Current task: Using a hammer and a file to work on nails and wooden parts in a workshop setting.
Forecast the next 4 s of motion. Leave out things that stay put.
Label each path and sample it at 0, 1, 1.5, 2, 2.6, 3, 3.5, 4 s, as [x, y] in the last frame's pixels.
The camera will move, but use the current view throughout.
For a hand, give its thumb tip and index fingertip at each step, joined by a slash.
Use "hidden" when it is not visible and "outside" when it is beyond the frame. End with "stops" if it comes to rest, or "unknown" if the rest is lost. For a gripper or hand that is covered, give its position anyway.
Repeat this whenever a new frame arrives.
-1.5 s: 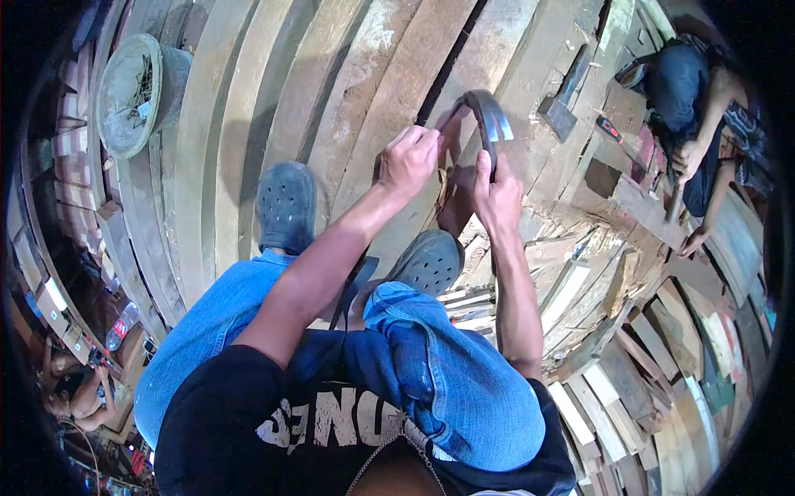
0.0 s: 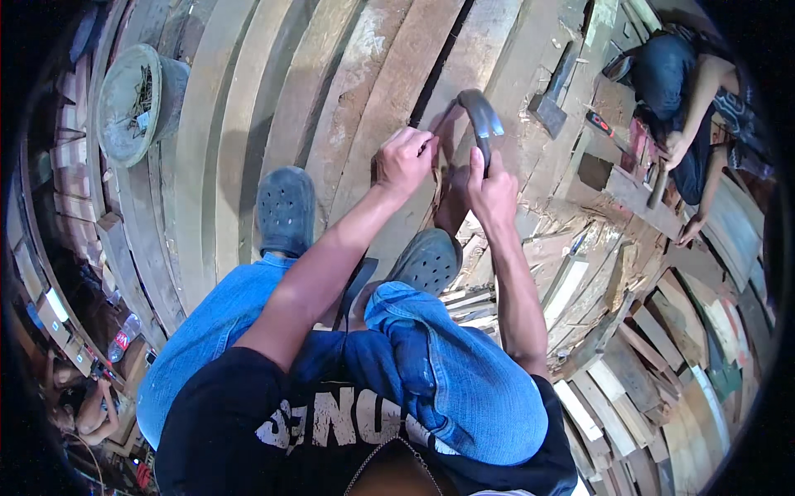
claw hammer with black handle: [483, 149] [483, 141] [489, 140] [496, 144] [560, 183] [649, 223] [633, 224] [506, 112]
thin metal file: [439, 128] [440, 126] [435, 131] [441, 127] [498, 158] [518, 203] [519, 219] [472, 121]
left hand: [432, 141]/[429, 136] [430, 141]/[430, 136] [433, 141]/[431, 136] [433, 138]/[430, 136] [460, 189]/[465, 183] [481, 224]/[476, 218] [482, 230]/[484, 219] [471, 139]/[478, 138]
right hand: [475, 151]/[484, 161] [475, 143]/[485, 152] [478, 141]/[487, 152] [487, 147]/[489, 159] [532, 188]/[523, 194] [594, 213]/[588, 171] [564, 208]/[563, 198] [501, 115]/[507, 118]

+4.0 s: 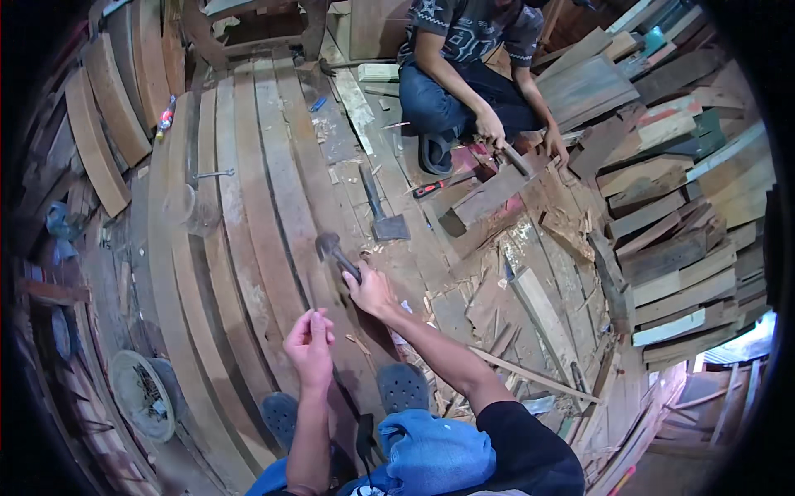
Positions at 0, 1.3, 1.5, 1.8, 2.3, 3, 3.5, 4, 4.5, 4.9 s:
claw hammer with black handle: [350, 267] [323, 266] [349, 293] stops
thin metal file: [312, 304] [342, 292] [357, 295] [369, 295] [426, 255] hidden hidden hidden hidden hidden
left hand: [317, 313]/[325, 308] [330, 304]/[323, 292] [339, 306]/[331, 296] [349, 304]/[337, 292] [393, 292]/[375, 263] unknown
right hand: [346, 272]/[354, 269] [342, 278]/[350, 273] [367, 254]/[363, 237] [393, 294]/[390, 264] [491, 233]/[487, 214] unknown

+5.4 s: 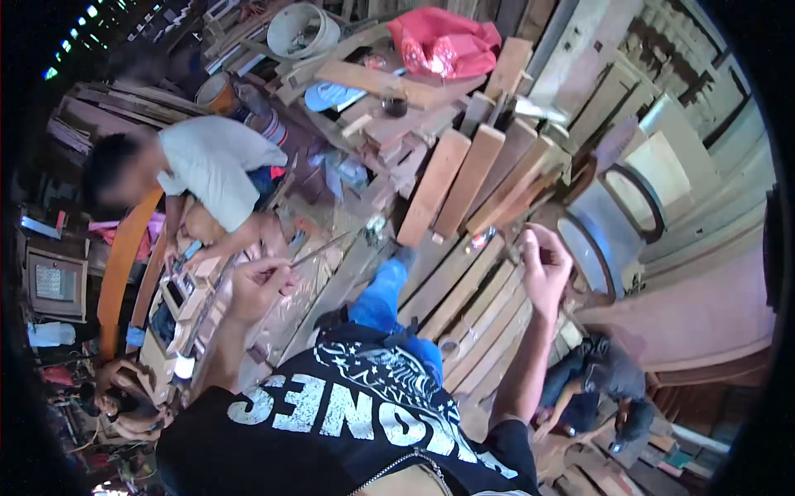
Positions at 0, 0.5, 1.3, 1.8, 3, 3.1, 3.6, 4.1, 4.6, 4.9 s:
thin metal file: [317, 252] [357, 135] [369, 123] [370, 122] hidden hidden [455, 369] [491, 443] outside outside
blue lighter: hidden [388, 44] [388, 44] [386, 46] [483, 247] [460, 261] [474, 377] [483, 494] outside outside
left hand: [289, 270]/[295, 266] [356, 144]/[362, 148] [368, 131]/[373, 136] [368, 130]/[371, 136] [463, 180]/[465, 186] [475, 229]/[473, 234] [458, 348]/[453, 347] [489, 446]/[478, 446] [488, 494]/[481, 495] [463, 495]/[458, 495]
right hand: [528, 235]/[527, 229] [406, 76]/[408, 78] [394, 61]/[396, 54] [390, 61]/[393, 59] [467, 275]/[468, 277] [441, 288]/[442, 290] [439, 373]/[441, 364] outside outside outside

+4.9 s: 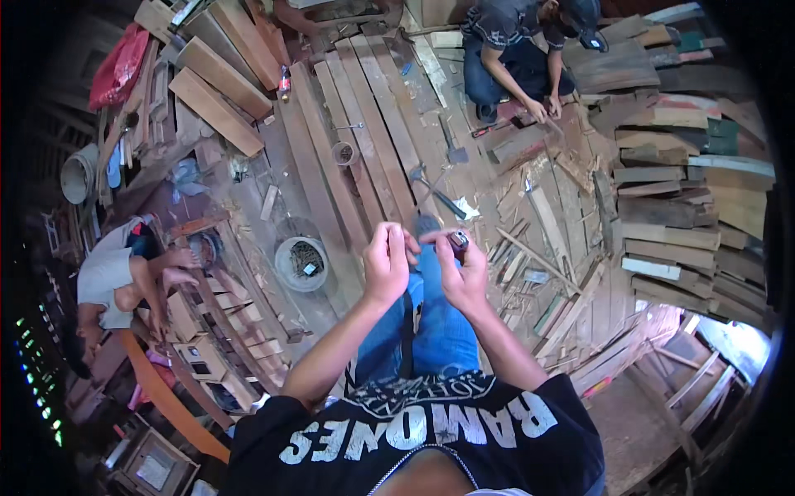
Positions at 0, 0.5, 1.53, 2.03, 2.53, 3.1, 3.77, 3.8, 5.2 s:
thin metal file: [416, 242] [429, 200] [420, 222] [424, 223] [416, 212] [424, 211] [431, 215] stops
blue lighter: [457, 244] [439, 199] [433, 215] [435, 218] [432, 219] [433, 221] [433, 221] [433, 221] [442, 218]
left hand: [399, 227]/[407, 236] [419, 218]/[422, 221] [416, 230]/[417, 225] [420, 232]/[421, 226] [426, 224]/[424, 220] [429, 220]/[429, 217] [428, 222]/[430, 218] [428, 222]/[430, 218] [421, 224]/[422, 224]
right hand: [435, 241]/[430, 236] [426, 200]/[428, 200] [432, 204]/[433, 222] [436, 204]/[433, 223] [440, 205]/[433, 225] [440, 209]/[426, 223] [438, 209]/[428, 225] [438, 209]/[428, 225] [444, 206]/[435, 215]

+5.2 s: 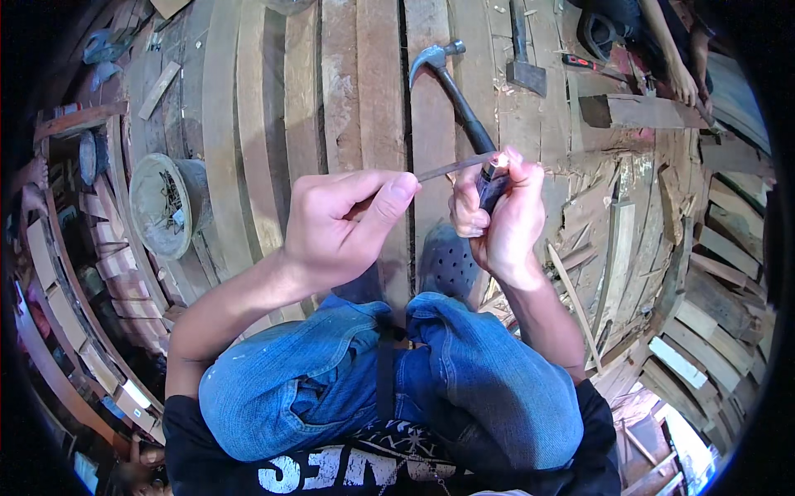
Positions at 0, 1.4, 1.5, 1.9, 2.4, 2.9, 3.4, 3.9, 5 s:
left hand: [404, 181]/[412, 182] [406, 182]/[405, 175] [405, 181]/[405, 175] [406, 181]/[405, 173] [406, 182]/[405, 168] [405, 181]/[405, 165] [407, 180]/[408, 159] [408, 179]/[407, 162] [413, 184]/[414, 181]
right hand: [509, 147]/[469, 169] [507, 146]/[470, 196] [507, 146]/[469, 196] [506, 144]/[469, 193] [505, 145]/[470, 198] [506, 145]/[470, 195] [505, 143]/[471, 196] [506, 143]/[472, 184] [501, 145]/[468, 199]

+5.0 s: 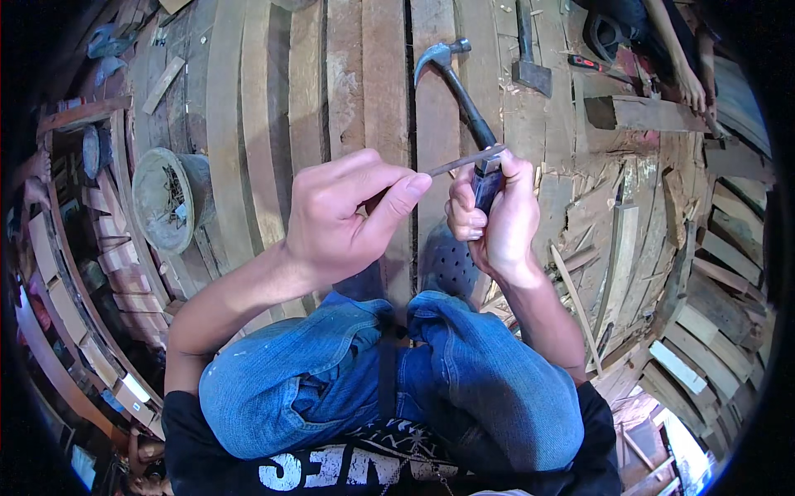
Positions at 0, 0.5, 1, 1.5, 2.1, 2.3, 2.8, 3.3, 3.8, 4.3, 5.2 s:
thin metal file: [447, 166] [448, 165] [445, 164] [440, 163] [432, 163] [432, 161] [439, 161] [437, 160] [434, 162] stops
left hand: [417, 181]/[417, 178] [418, 180]/[416, 176] [417, 178]/[413, 168] [412, 178]/[413, 162] stops
right hand: [506, 144]/[471, 197] [507, 144]/[472, 193] [513, 139]/[477, 191] [509, 144]/[475, 188] [510, 141]/[478, 198] [511, 142]/[477, 194] [509, 143]/[474, 185] [509, 143]/[475, 194] [508, 143]/[471, 194] [508, 145]/[472, 187] [505, 149]/[464, 152]

